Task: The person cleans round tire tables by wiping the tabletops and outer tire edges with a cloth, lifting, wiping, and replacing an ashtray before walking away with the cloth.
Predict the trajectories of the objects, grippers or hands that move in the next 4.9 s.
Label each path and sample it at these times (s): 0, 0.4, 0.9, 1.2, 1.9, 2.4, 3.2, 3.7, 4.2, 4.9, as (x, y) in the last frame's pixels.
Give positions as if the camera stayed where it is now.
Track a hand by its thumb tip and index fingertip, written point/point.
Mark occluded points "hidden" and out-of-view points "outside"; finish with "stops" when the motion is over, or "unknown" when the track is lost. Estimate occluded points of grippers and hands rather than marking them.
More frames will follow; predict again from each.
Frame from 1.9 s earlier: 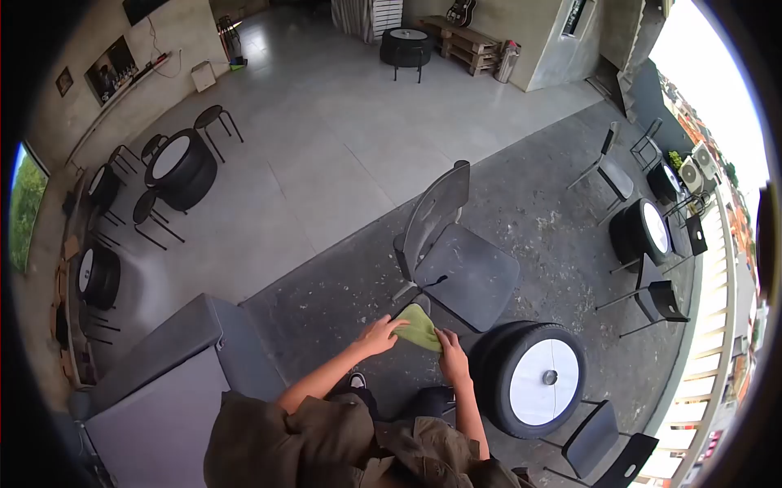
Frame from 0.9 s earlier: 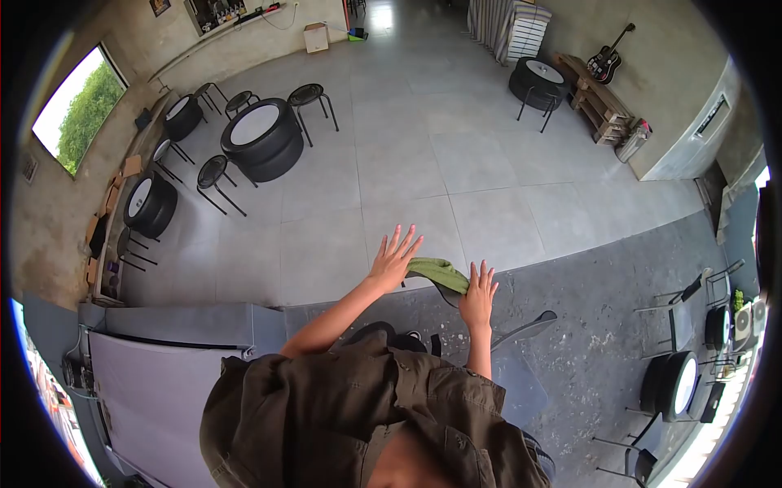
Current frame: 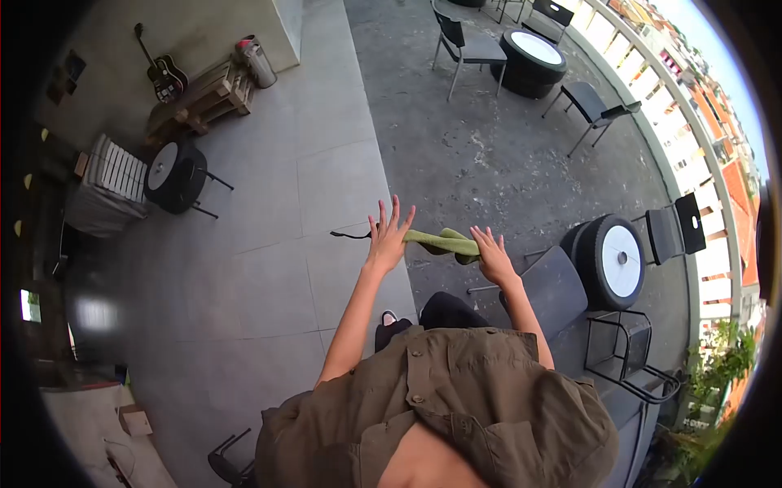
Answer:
green and grey cloth: (442, 244) (488, 193) (530, 98) (541, 74) (551, 38) (544, 34) (525, 37) (549, 57) (520, 37) (549, 62)
left hand: (403, 240)/(415, 209) (457, 175)/(477, 157) (505, 86)/(520, 75) (523, 63)/(533, 56) (539, 29)/(544, 30) (532, 36)/(537, 34) (510, 32)/(505, 30) stops
right hand: (484, 255)/(473, 229) (518, 205)/(513, 186) (556, 103)/(555, 99) (561, 82)/(559, 81) (567, 40)/(564, 41) (554, 45)/(552, 42) (518, 34)/(519, 31) (545, 58)/(548, 57) (515, 37)/(512, 34) (544, 63)/(543, 63)

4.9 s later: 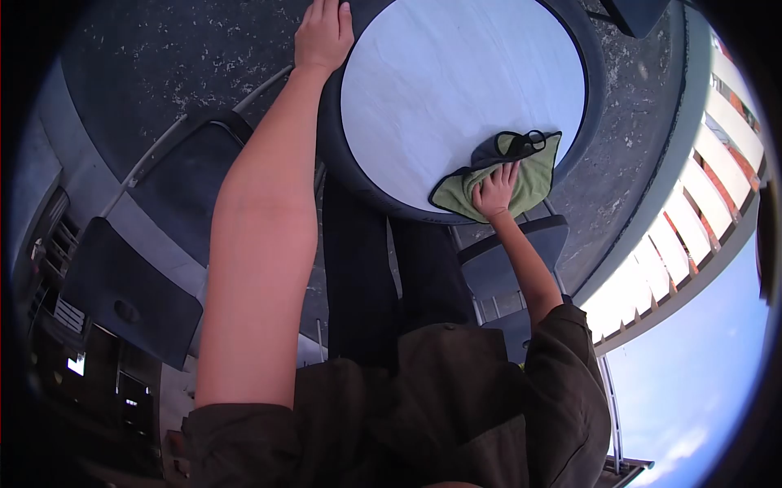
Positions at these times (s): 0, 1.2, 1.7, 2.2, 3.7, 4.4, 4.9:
green and grey cloth: (503, 178) (581, 69) outside (605, 67) outside outside outside
left hand: (339, 4)/outside outside outside outside outside stops
right hand: (472, 181)/(479, 166) (599, 48)/(589, 46) outside (557, 14)/(550, 19) outside outside outside

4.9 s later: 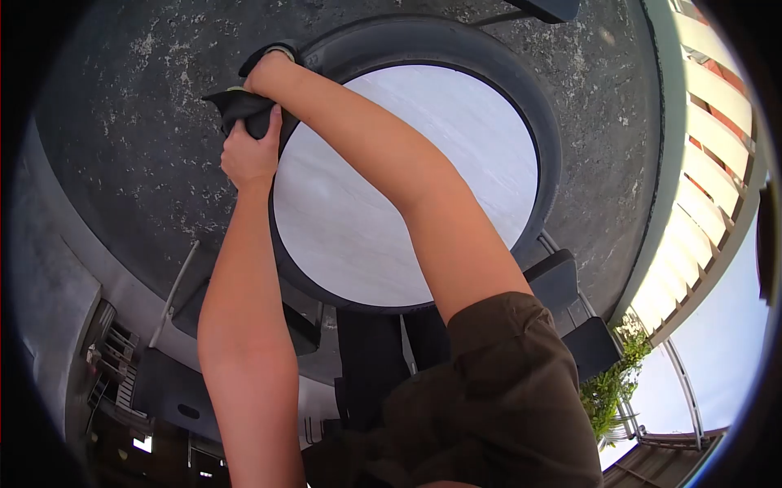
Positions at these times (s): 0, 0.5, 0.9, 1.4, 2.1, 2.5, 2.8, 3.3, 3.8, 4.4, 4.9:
green and grey cloth: (248, 98) (553, 135) (520, 239) (510, 43) (472, 31) (450, 26) (508, 76) (534, 131) (548, 180) (510, 55) (506, 263)
left hand: (280, 110)/(245, 120) (378, 58)/(344, 29) (525, 65)/(510, 49) (515, 60)/(501, 45) (511, 58)/(510, 41) (512, 60)/(507, 40) (511, 59)/(507, 39) (512, 57)/(512, 41) (512, 57)/(513, 41) (515, 57)/(517, 44) (519, 56)/(519, 51)
right hand: (244, 116)/(258, 93) (550, 145)/(545, 135) (520, 220)/(510, 214) (503, 43)/(485, 47) unknown

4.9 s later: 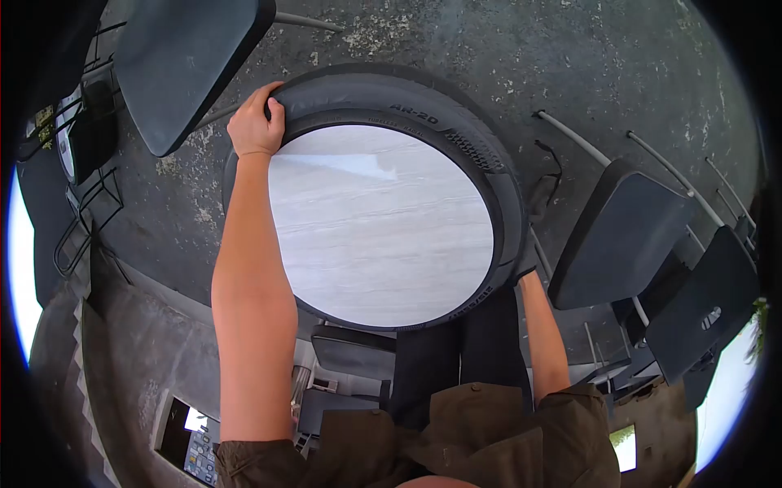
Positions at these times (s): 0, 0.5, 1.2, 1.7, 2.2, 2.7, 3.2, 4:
green and grey cloth: (535, 226) (525, 229) (474, 120) (420, 63) (521, 186) (505, 252) (413, 299) (345, 299)
left hand: (274, 98)/(279, 83) (387, 75)/(392, 62) (370, 80)/(373, 72) (388, 71)/(407, 56) (392, 69)/(409, 60) (449, 226)/(438, 200) (367, 353)/(354, 347) (358, 377)/(353, 374)
right hand: (524, 210)/(516, 196) (517, 200)/(517, 180) (494, 136)/(493, 112) (412, 75)/(410, 66) (507, 193)/(497, 183) (474, 290)/(479, 267) (432, 324)/(419, 319) (354, 306)/(352, 292)

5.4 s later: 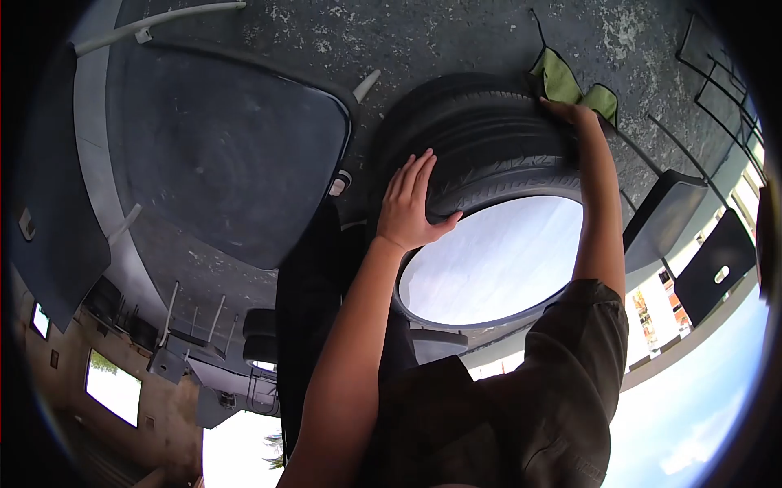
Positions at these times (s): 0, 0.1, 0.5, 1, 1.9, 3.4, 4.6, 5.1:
green and grey cloth: (571, 89) (559, 101) (435, 160) (594, 268) (533, 255) (510, 305) (444, 352) (140, 407)
left hand: (453, 210)/(433, 155) (453, 210)/(433, 156) (449, 212)/(432, 169) (456, 210)/(448, 165) (455, 205)/(438, 164) (449, 200)/(435, 164) (354, 375)/(373, 361) (144, 408)/(125, 399)
right hand: (528, 95)/(541, 99) (538, 104)/(542, 110) (483, 174)/(481, 162) (579, 265)/(582, 259) (562, 228)/(588, 234) (534, 297)/(548, 307) (410, 352)/(429, 339) (139, 417)/(136, 402)

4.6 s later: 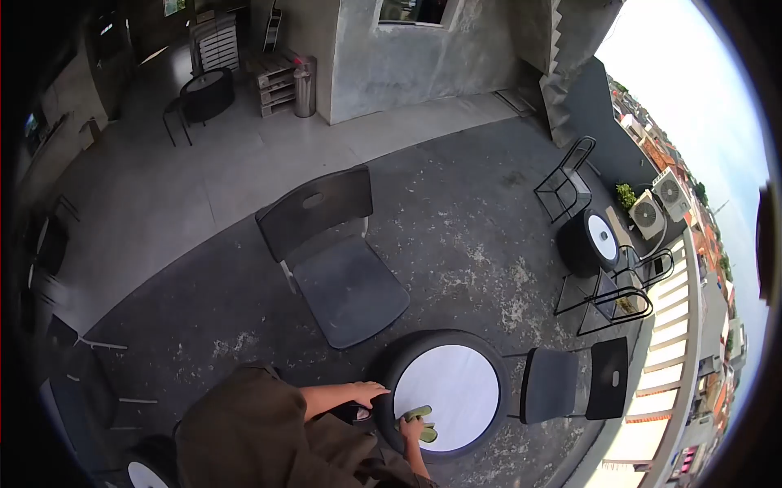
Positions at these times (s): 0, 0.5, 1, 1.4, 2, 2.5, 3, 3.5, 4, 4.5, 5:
green and grey cloth: (420, 423) (211, 290) (149, 224) (178, 149) (259, 109) (349, 96) (422, 123) (499, 147) (544, 164) (588, 193) (601, 226)
left hand: (368, 409)/(389, 392) (209, 295)/(206, 275) (153, 225)/(156, 215) (174, 144)/(180, 134) (264, 98)/(269, 94) (343, 88)/(357, 82) (427, 109)/(443, 107) (495, 133)/(509, 134) (547, 157)/(557, 161) (584, 180)/(592, 185) (600, 220)/(606, 224)
right hand: (400, 417)/(410, 418) (214, 286)/(224, 285) (143, 214)/(148, 209) (190, 145)/(200, 130) (284, 105)/(286, 101) (350, 114)/(367, 101) (431, 146)/(451, 143) (500, 162)/(514, 169) (550, 175)/(559, 185) (591, 204)/(593, 210) (606, 237)/(608, 245)

